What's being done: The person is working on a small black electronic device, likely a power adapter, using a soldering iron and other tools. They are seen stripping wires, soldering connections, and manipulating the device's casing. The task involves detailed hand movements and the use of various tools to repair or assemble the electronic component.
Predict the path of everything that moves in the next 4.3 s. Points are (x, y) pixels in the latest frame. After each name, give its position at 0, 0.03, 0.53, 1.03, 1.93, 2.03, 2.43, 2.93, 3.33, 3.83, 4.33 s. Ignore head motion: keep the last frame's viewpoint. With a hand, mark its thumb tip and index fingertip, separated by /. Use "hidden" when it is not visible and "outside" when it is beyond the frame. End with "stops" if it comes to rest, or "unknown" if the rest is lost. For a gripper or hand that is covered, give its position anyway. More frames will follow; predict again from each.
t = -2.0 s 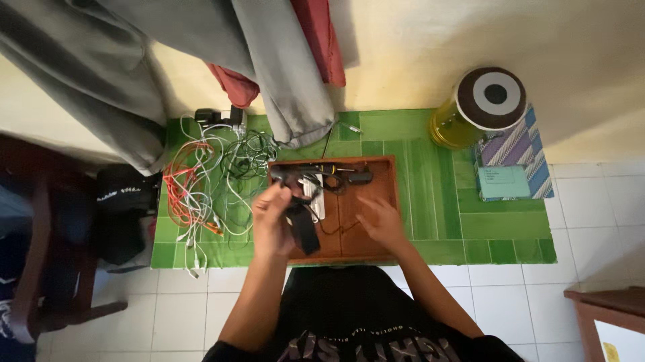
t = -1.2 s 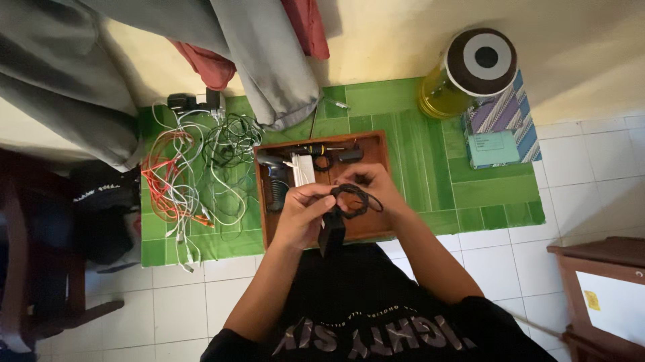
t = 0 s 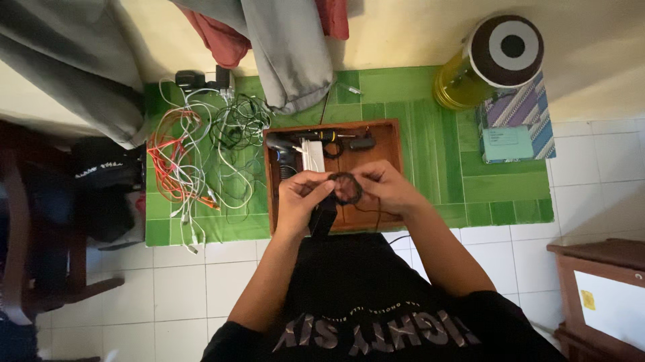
black power adapter with coiled cable: (326, 211) (325, 213) (322, 223) (314, 207) (318, 206) (315, 205) (322, 205) (324, 212) (331, 212) (318, 208) (315, 204)
left hand: (331, 185)/(332, 178) (331, 186)/(331, 179) (335, 203)/(331, 199) (319, 182)/(316, 173) (318, 182)/(318, 171) (319, 180)/(319, 170) (326, 181)/(327, 173) (320, 180)/(329, 183) (322, 182)/(326, 183) (321, 177)/(324, 176) (314, 172)/(319, 170)
right hand: (351, 179)/(342, 183) (350, 178)/(342, 183) (339, 179)/(342, 177) (340, 178)/(340, 173) (358, 177)/(358, 177) (361, 176)/(362, 178) (340, 180)/(336, 166) (336, 183)/(332, 177) (335, 183)/(332, 178) (347, 165)/(340, 169) (342, 177)/(330, 164)

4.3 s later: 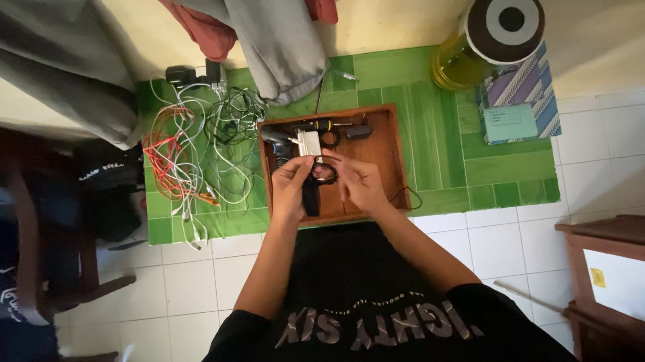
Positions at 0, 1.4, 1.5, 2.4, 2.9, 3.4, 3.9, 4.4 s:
black power adapter with coiled cable: (312, 194) (298, 201) (298, 201) (317, 197) (321, 199) (318, 197) (314, 197) (356, 197)
left hand: (310, 162)/(315, 159) (294, 171)/(291, 162) (292, 172)/(288, 163) (311, 173)/(307, 164) (317, 171)/(316, 165) (316, 168)/(315, 162) (314, 166)/(313, 158) (362, 171)/(363, 165)
right hand: (338, 165)/(326, 153) (339, 188)/(337, 183) (337, 188)/(339, 181) (328, 174)/(335, 169) (344, 184)/(338, 167) (345, 180)/(346, 175) (360, 189)/(363, 185) (380, 198)/(383, 172)

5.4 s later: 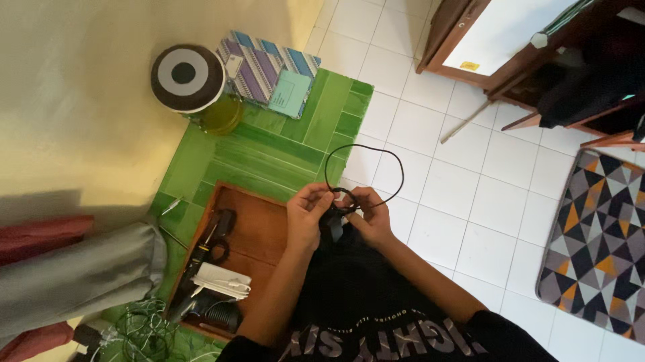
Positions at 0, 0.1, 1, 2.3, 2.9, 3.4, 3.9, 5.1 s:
black power adapter with coiled cable: (334, 221) (332, 216) (315, 213) (292, 231) (280, 243) (280, 244) (290, 242) (285, 245)
left hand: (331, 194)/(330, 187) (330, 191)/(330, 184) (311, 182)/(313, 175) (285, 205)/(284, 197) (273, 218)/(275, 211) (276, 217)/(279, 210) (285, 214)/(290, 205) (287, 222)/(285, 212)
right hand: (347, 213)/(349, 197) (347, 210)/(349, 199) (340, 196)/(338, 189) (319, 211)/(313, 199) (315, 196)/(314, 198) (313, 200)/(310, 194) (309, 219)/(305, 218) (308, 199)/(310, 196)

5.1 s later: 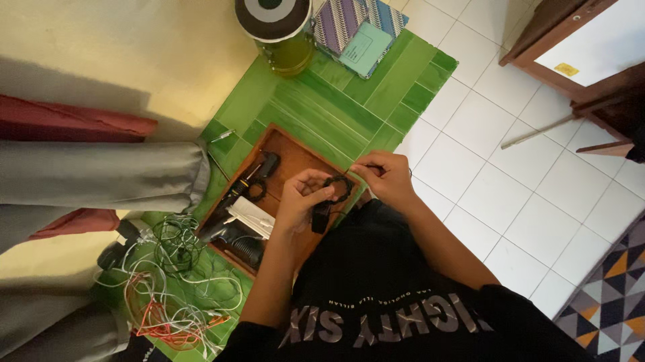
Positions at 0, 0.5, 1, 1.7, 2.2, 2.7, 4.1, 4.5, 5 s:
black power adapter with coiled cable: (322, 210) (320, 221) (321, 218) (250, 209) (206, 251) (234, 259) (264, 243) (274, 238) (261, 249)
left hand: (328, 188)/(327, 179) (327, 187)/(332, 187) (335, 193)/(335, 189) (220, 193)/(218, 189) (160, 255)/(160, 249) (204, 261)/(200, 256) (249, 233)/(244, 225) (256, 233)/(253, 224) (232, 254)/(230, 246)
right hand: (352, 167)/(354, 165) (342, 179)/(348, 173) (341, 178)/(347, 174) (351, 177)/(345, 161) (329, 190)/(326, 185) (289, 176)/(294, 163) (243, 232)/(233, 226) (258, 229)/(253, 221) (262, 228)/(257, 228)

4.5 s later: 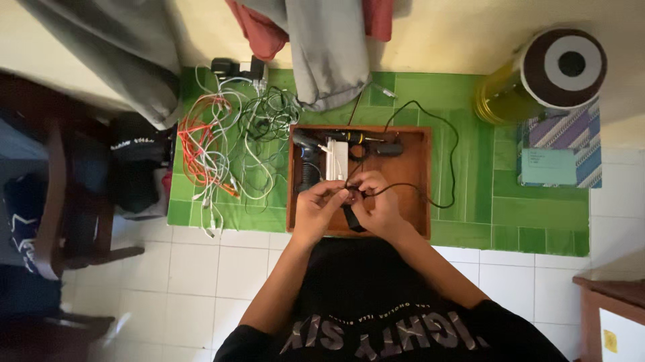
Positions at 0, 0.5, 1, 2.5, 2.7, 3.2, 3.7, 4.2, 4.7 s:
black power adapter with coiled cable: (353, 213) (333, 207) (326, 211) (334, 213) (321, 216) (315, 219) (313, 220) (318, 220) (330, 222)
left hand: (344, 194)/(346, 185) (312, 185)/(315, 178) (305, 185)/(307, 178) (310, 188)/(313, 180) (294, 189)/(298, 182) (278, 191)/(286, 185) (277, 193)/(283, 186) (295, 194)/(297, 187) (305, 197)/(309, 190)
right hand: (351, 194)/(360, 187) (349, 195)/(347, 191) (354, 189)/(359, 188) (344, 187)/(339, 181) (351, 178)/(349, 172) (360, 182)/(360, 177) (373, 179)/(374, 175) (351, 200)/(344, 187) (325, 200)/(320, 195)

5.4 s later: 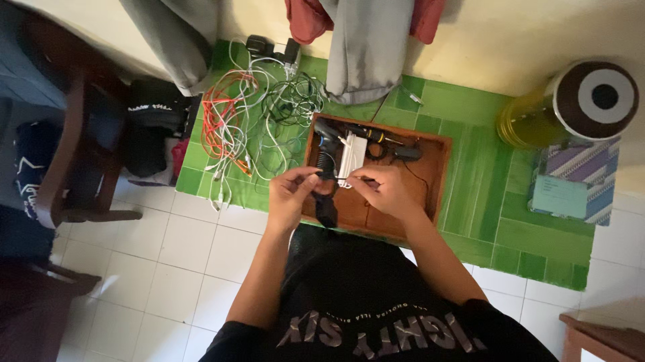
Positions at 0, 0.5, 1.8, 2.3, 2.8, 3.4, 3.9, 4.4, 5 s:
black power adapter with coiled cable: (326, 206) (324, 205) (340, 185) (348, 196) (290, 175) (232, 149) (357, 173) (368, 185) (378, 205)
left hand: (315, 179)/(317, 172) (316, 184)/(319, 178) (330, 179)/(337, 174) (340, 187)/(339, 178) (265, 160)/(263, 153) (188, 148)/(186, 150) (316, 154)/(321, 155) (357, 178)/(362, 175) (372, 197)/(377, 192)
right hand: (350, 181)/(349, 178) (352, 172)/(352, 170) (343, 194)/(341, 185) (348, 195)/(355, 183) (412, 193)/(411, 190) (425, 201)/(424, 200) (426, 179)/(419, 182) (379, 199)/(383, 190) (379, 200)/(388, 186)

